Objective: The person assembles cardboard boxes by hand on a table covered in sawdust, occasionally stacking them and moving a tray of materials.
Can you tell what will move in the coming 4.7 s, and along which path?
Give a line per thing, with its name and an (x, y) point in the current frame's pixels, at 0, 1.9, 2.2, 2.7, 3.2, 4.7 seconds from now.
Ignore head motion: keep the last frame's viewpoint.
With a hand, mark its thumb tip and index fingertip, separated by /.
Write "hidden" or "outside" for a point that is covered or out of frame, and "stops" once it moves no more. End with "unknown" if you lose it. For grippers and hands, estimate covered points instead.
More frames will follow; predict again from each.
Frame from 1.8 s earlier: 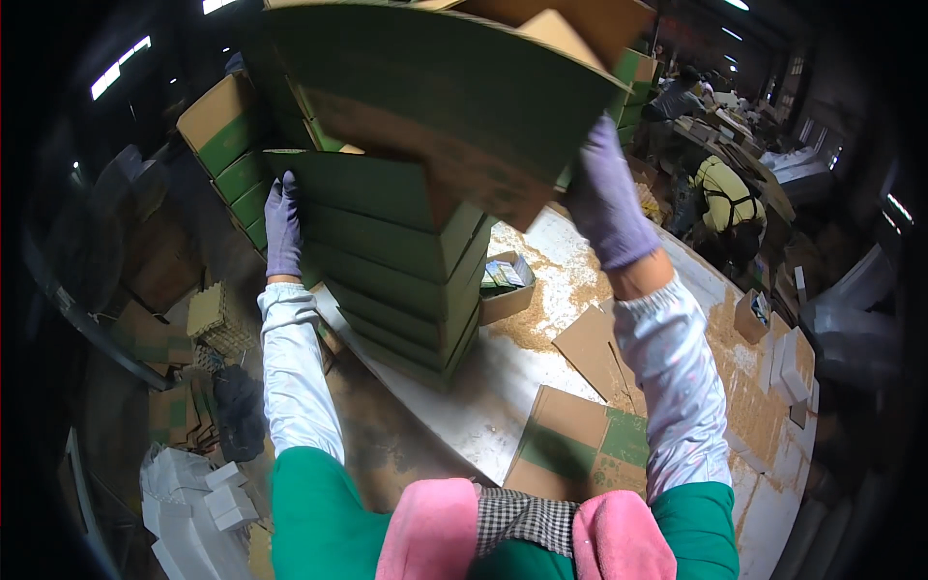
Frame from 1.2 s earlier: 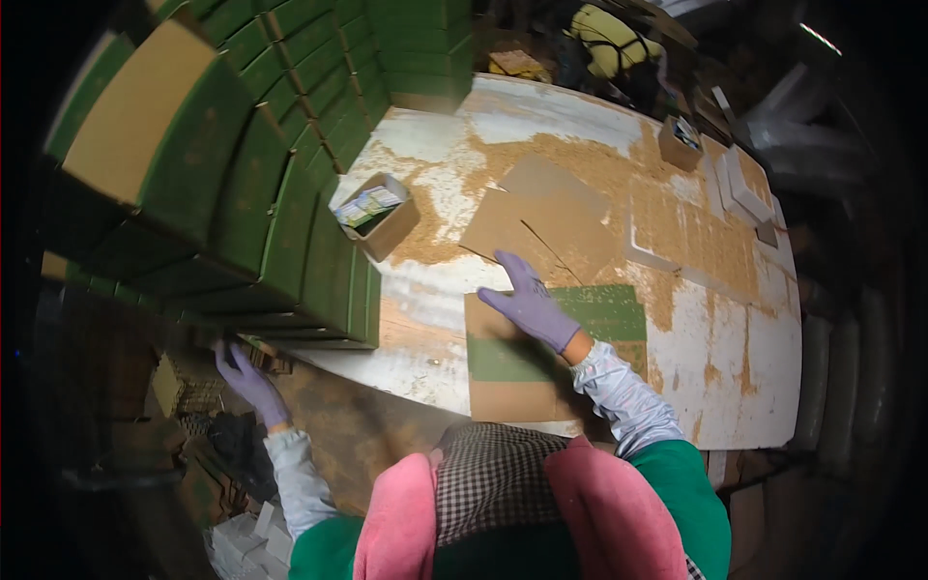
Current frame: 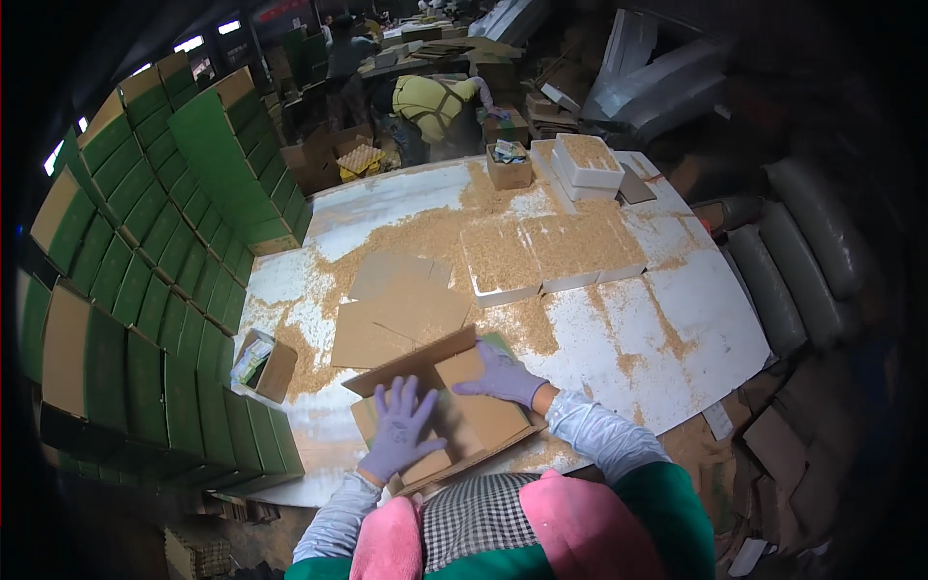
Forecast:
green and brown cardboard box: (442, 413) (445, 426) (440, 422) (468, 446) (450, 416) (449, 415)
foam tray of sawdust: (500, 261) (522, 280) (502, 278) (444, 408) (418, 411) hidden
brown cardboard sheet: (370, 333) (370, 333) (370, 333) (370, 333) (370, 333) (450, 409)
left hand: (442, 438)/(426, 389) (386, 431)/(368, 404) (379, 423)/(363, 400) (400, 399)/(391, 381) (394, 410)/(381, 390) (437, 446)/(432, 429)
right hand: (455, 387)/(482, 330) (544, 311)/(535, 309) (533, 297)/(530, 294) (492, 392)/(522, 356) (438, 371)/(457, 363) (491, 432)/(480, 419)

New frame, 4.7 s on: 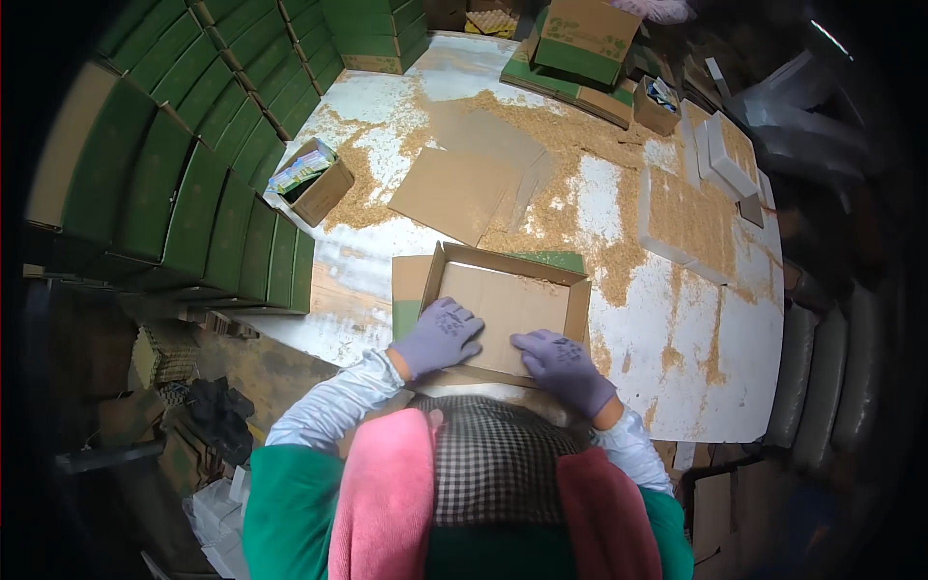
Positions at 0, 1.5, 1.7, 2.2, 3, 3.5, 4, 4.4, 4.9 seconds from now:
green and brown cardboard box: (503, 319) (66, 175) (59, 174) stops
green and brown cardboard box: (412, 297) (412, 297) (412, 297) (412, 297) (498, 312) (538, 309) (568, 328) (543, 334) (553, 277)
small carton of leaflets: (312, 181) (312, 181) (319, 172) (391, 204) (420, 202) stops
left hand: (474, 346)/(478, 325) (51, 251)/(51, 241) (152, 325)/(134, 312) (338, 267)/(333, 251) (411, 365)/(395, 352) (405, 317)/(403, 294) (513, 299)/(529, 243) (506, 294)/(518, 283) (424, 291)/(426, 272)
right hand: (536, 359)/(531, 339) (98, 124)/(109, 77) (295, 187)/(295, 171) (408, 233)/(405, 217) (558, 393)/(590, 348) (597, 315)/(620, 260) (553, 302)/(601, 255) (581, 301)/(610, 268) (508, 308)/(519, 261)

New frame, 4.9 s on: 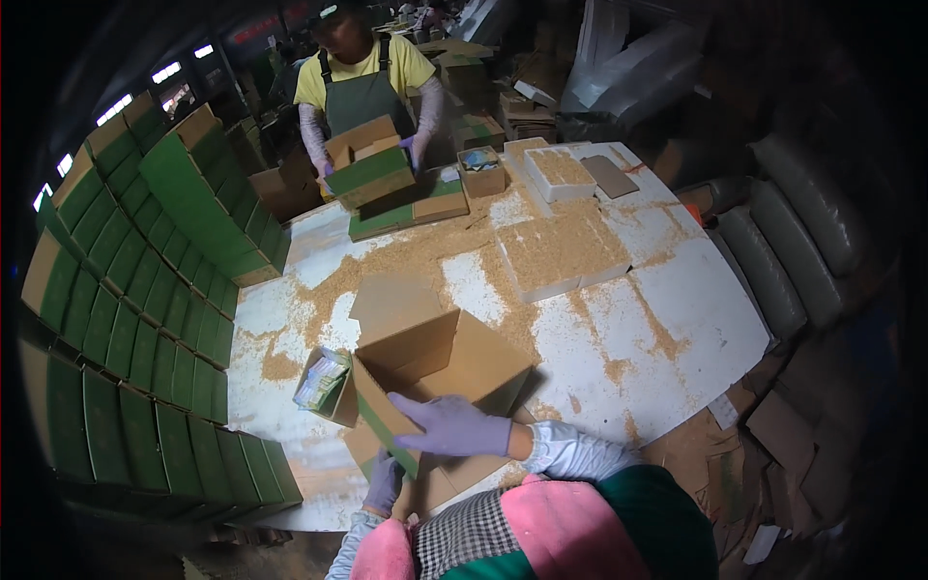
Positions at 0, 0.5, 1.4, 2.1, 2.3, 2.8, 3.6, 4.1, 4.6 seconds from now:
green and brown cardboard box: (442, 389) (438, 429) (454, 408) (477, 418) (465, 422) (464, 417) (464, 417) (469, 417) (458, 412)
foam tray of sawdust: (539, 258) (551, 261) (563, 328) (468, 421) (456, 422) (456, 422) (456, 422) hidden hidden
brown cardboard sheet: (409, 339) (409, 339) (409, 339) (409, 339) (409, 339) (418, 353) (482, 284) (469, 419) (460, 415)
left hand: (372, 447)/(369, 432) (371, 452)/(340, 426) (386, 401)/(363, 377) (352, 386)/(351, 381) (331, 371)/(325, 371) (335, 380)/(328, 372) (329, 370)/(329, 368) (426, 443)/(422, 430) (425, 427)/(403, 426)
right hand: (410, 435)/(405, 394) (548, 278)/(551, 288) (626, 346)/(619, 332) (515, 408)/(520, 393) (453, 368)/(459, 359) (442, 339)/(432, 306) (546, 319)/(548, 308) (510, 447)/(498, 449) (503, 422)/(492, 383)

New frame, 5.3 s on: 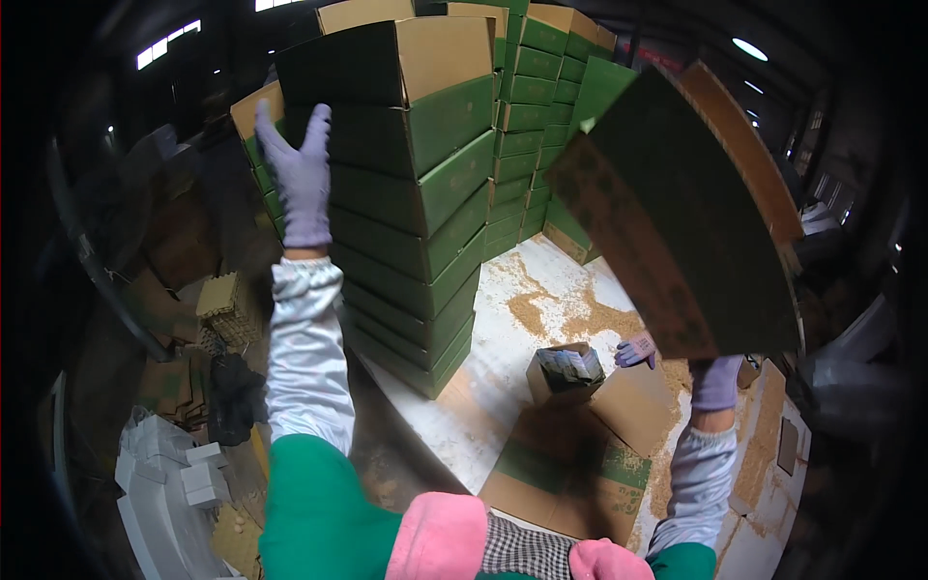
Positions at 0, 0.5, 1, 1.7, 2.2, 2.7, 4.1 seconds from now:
green and brown cardboard box: (399, 138) (399, 138) (390, 219) (492, 142) (441, 128) hidden hidden
green and brown cardboard box: (392, 61) (392, 61) (389, 149) (513, 75) (443, 75) hidden hidden
green and brown cardboard box: (682, 217) (401, 38) (359, 84) (542, 5) hidden hidden hidden
green and brown cardboard box: (568, 471) (568, 471) (568, 471) (568, 471) (568, 471) (564, 482) (613, 493)
stack of green boxes: (399, 232) (399, 232) (398, 265) (478, 203) (461, 260) stops
left hand: (320, 122)/(274, 110) (296, 92)/(302, 87) (411, 413)/(403, 377) (413, 323)/(421, 327) (405, 259)/(402, 241) (495, 530)/(516, 479) (608, 479)/(608, 466)
right hand: (724, 315)/(701, 293) (453, 9)/(475, 2) (477, 177)/(479, 183) (534, 171)/(540, 173) (521, 266)/(535, 251) (576, 550)/(619, 547) (653, 517)/(667, 501)

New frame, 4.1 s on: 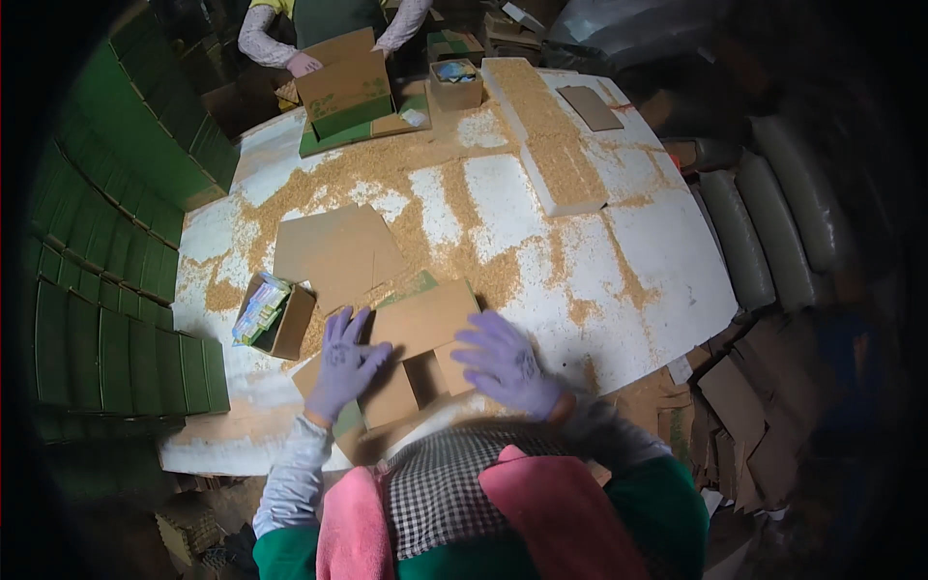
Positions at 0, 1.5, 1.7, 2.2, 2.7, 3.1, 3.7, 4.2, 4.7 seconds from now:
green and brown cardboard box: (413, 362) (386, 375) (394, 357) (391, 363) (447, 361) (445, 364) (445, 364) (438, 355) (426, 352)
foam tray of sawdust: (566, 177) (584, 288) (580, 299) (460, 342) (420, 364) (419, 363) (419, 363) hidden hidden
brown cardboard sheet: (341, 254) (341, 254) (341, 254) (341, 254) (341, 254) (353, 273) (370, 249) (419, 357) (403, 368)
left hand: (390, 360)/(380, 343) (320, 386)/(292, 351) (325, 360)/(304, 324) (349, 319)/(340, 297) (279, 303)/(275, 302) (281, 309)/(276, 306) (274, 300)/(275, 302) (350, 371)/(343, 351) (376, 377)/(351, 357)
right hand: (472, 353)/(467, 326) (588, 337)/(593, 323) (593, 358)/(601, 340) (523, 324)/(533, 281) (447, 331)/(468, 318) (380, 262)/(371, 220) (465, 240)/(466, 235) (475, 393)/(468, 390) (465, 365)/(449, 331)

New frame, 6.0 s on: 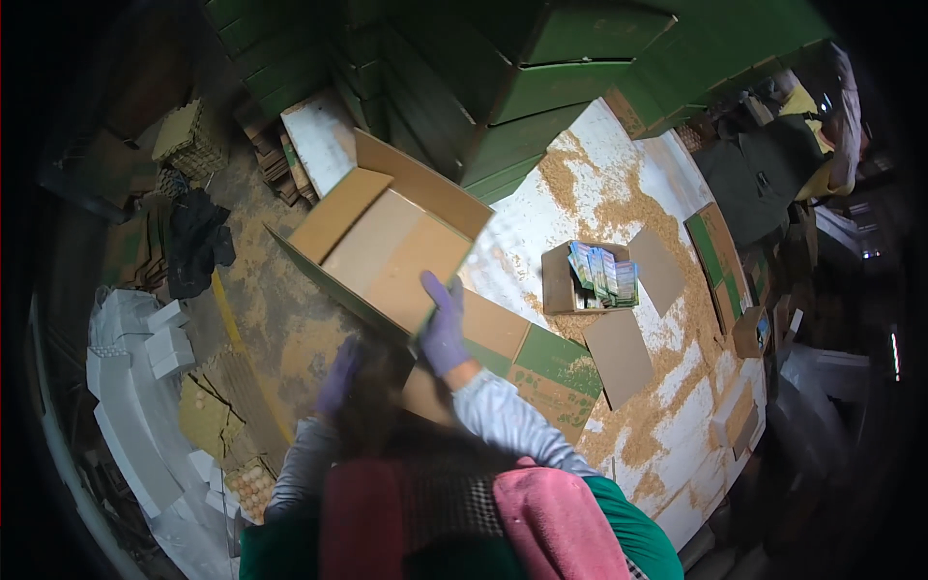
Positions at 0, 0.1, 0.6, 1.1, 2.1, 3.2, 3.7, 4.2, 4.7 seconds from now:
green and brown cardboard box: (384, 239) (370, 217) (375, 208) stops
green and brown cardboard box: (522, 370) (522, 370) (520, 397) (616, 447) (593, 448) (551, 413) (560, 427) (593, 430) (548, 430)
foam tray of sawdust: (735, 416) (735, 416) (735, 416) (735, 416) (735, 416) (736, 418) (695, 443) (665, 509) (628, 480)
brown cardboard sheet: (394, 258) (372, 218) (368, 192) stops
left hand: (354, 361)/(353, 343) (395, 368)/(397, 350) (455, 395)/(445, 358) (557, 420)/(555, 399) (605, 444)/(616, 443) (546, 393)/(574, 349) (552, 407)/(586, 363) (591, 390)/(629, 358) (614, 399)/(624, 371)
right hand: (416, 294)/(432, 270) (394, 233)/(410, 241) (588, 469)/(599, 452) (633, 528)/(661, 507) (624, 514)/(645, 507) (720, 425)/(711, 423) (663, 455)/(663, 453) (635, 542)/(637, 529) (639, 511)/(658, 490)

